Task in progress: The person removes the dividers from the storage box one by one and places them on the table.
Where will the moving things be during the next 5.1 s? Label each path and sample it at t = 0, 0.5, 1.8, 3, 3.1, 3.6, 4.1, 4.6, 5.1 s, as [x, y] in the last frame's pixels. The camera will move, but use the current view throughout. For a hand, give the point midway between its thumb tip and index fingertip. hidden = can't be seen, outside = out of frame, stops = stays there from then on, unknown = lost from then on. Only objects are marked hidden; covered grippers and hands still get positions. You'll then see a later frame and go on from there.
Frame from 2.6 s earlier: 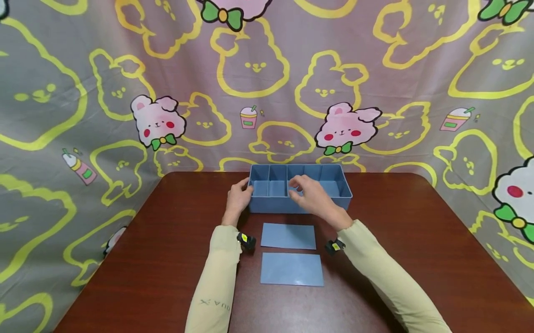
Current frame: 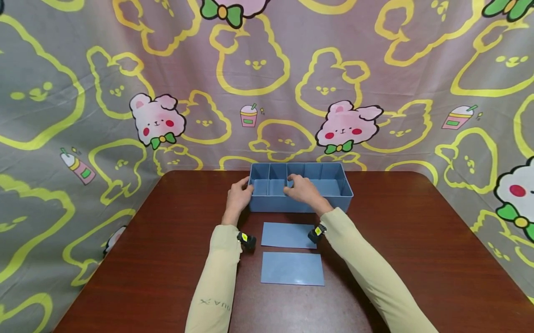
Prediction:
blue plastic divider: [287, 180] [288, 179] [288, 175] [289, 170] [289, 170] [283, 166] [283, 166] [282, 170] [286, 176]
right hand: [285, 184] [286, 182] [288, 176] [289, 173] [289, 173] [292, 167] [294, 169] [294, 173] [302, 175]

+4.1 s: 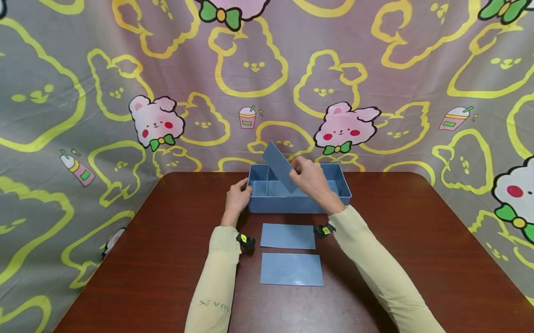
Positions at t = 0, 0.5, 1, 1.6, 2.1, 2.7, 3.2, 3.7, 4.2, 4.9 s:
blue plastic divider: [281, 167] [280, 172] [284, 178] [292, 186] [300, 193] [309, 202] [318, 211] [332, 222] [341, 230] [356, 239]
right hand: [292, 171] [293, 174] [300, 177] [309, 183] [318, 191] [325, 198] [333, 203] [342, 213] [346, 222] [355, 230]

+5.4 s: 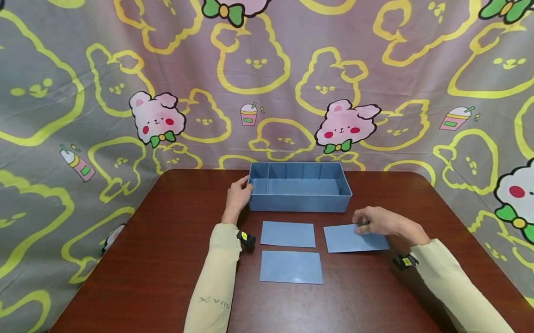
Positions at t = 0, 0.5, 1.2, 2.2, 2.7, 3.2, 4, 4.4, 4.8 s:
blue plastic divider: [356, 238] [352, 234] [353, 235] [345, 234] stops
right hand: [355, 231] [353, 229] [355, 227] [340, 213] [331, 207] [321, 196] [305, 180] [298, 173] [290, 170]

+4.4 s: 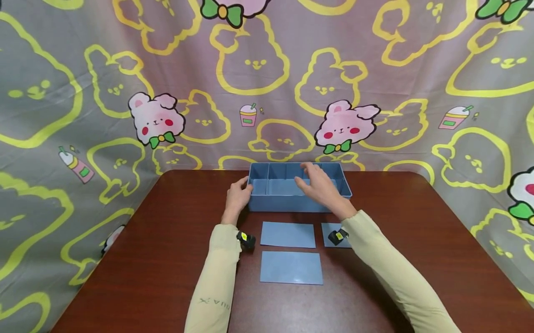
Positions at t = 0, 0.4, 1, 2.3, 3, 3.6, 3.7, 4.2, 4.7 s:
right hand: [297, 174] [289, 171] [281, 170] [269, 174] [265, 177] stops

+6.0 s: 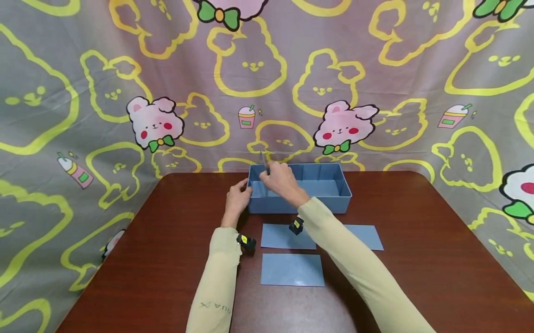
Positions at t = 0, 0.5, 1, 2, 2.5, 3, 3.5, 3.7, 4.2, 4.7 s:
blue plastic divider: [265, 171] [264, 169] [264, 167] [270, 171] [276, 176] [284, 188] [292, 195] [295, 200] [304, 204] [314, 211]
right hand: [266, 176] [269, 170] [272, 167] [282, 167] [289, 172] [296, 184] [304, 191] [308, 196] [316, 202] [328, 211]

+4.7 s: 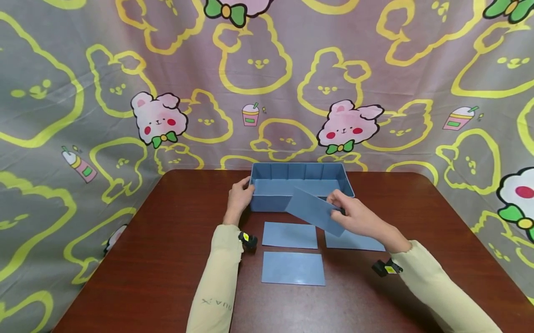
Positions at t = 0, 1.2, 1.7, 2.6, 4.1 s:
blue plastic divider: [317, 211] [341, 239] [346, 246] [360, 260] [364, 269]
right hand: [332, 211] [346, 230] [345, 236] [357, 248] [361, 258]

